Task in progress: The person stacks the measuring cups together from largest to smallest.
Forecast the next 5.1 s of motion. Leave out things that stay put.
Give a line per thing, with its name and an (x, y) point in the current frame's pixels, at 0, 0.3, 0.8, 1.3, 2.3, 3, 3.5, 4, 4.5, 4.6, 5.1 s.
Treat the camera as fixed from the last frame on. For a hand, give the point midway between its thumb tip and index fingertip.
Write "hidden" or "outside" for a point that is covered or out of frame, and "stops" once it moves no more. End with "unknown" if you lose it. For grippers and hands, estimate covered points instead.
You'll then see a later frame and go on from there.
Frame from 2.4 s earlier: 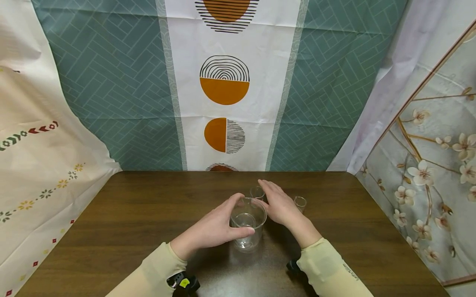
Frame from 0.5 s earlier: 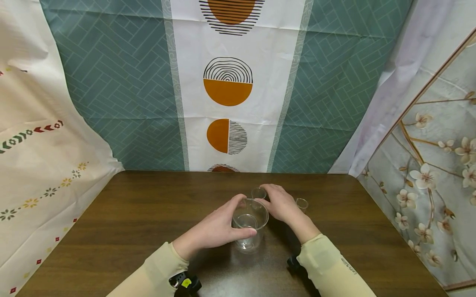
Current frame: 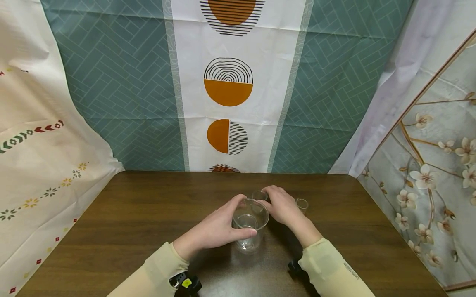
small clear glass measuring cup: (260, 199) (261, 200) (266, 199) (267, 195) (264, 195) (264, 194) (267, 192) stops
right hand: (258, 198) (260, 199) (263, 196) (266, 192) (262, 192) (262, 193) (264, 191) stops

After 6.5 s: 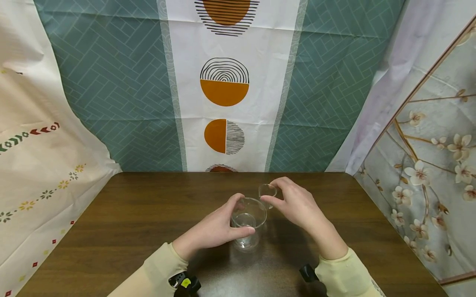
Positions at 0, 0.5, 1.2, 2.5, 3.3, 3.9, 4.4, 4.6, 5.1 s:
small clear glass measuring cup: (267, 196) (268, 192) (265, 191) (253, 204) (249, 210) (248, 213) (248, 216) stops
right hand: (264, 194) (266, 190) (262, 189) (249, 202) (246, 208) (245, 212) (245, 214) stops

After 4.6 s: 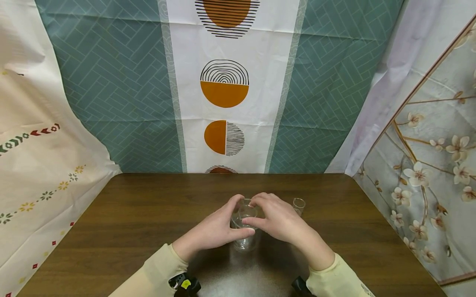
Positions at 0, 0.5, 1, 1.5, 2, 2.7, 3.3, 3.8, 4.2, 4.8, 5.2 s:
small clear glass measuring cup: (248, 218) (248, 219) (248, 219) (248, 219) (248, 219) (248, 219) (247, 220) (247, 222) (247, 223) (246, 233) (246, 233)

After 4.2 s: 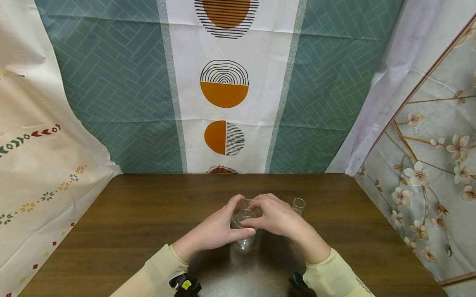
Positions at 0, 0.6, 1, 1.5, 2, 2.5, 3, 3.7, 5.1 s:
right hand: (243, 221) (243, 221) (244, 216) (248, 212) (256, 208) (269, 201) (282, 200) unknown

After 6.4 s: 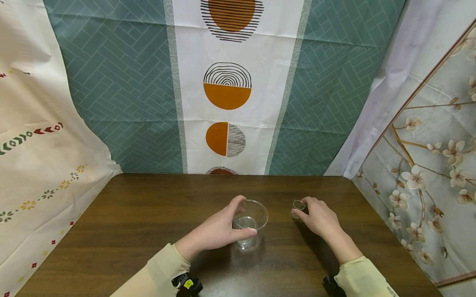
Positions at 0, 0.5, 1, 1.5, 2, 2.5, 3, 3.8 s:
tiny clear glass measuring cup: (297, 209) (297, 209) (298, 209) (299, 208) (294, 203) (286, 201) (282, 201) (276, 200)
right hand: (296, 209) (296, 207) (296, 208) (297, 207) (293, 201) (284, 199) (281, 200) (274, 199)

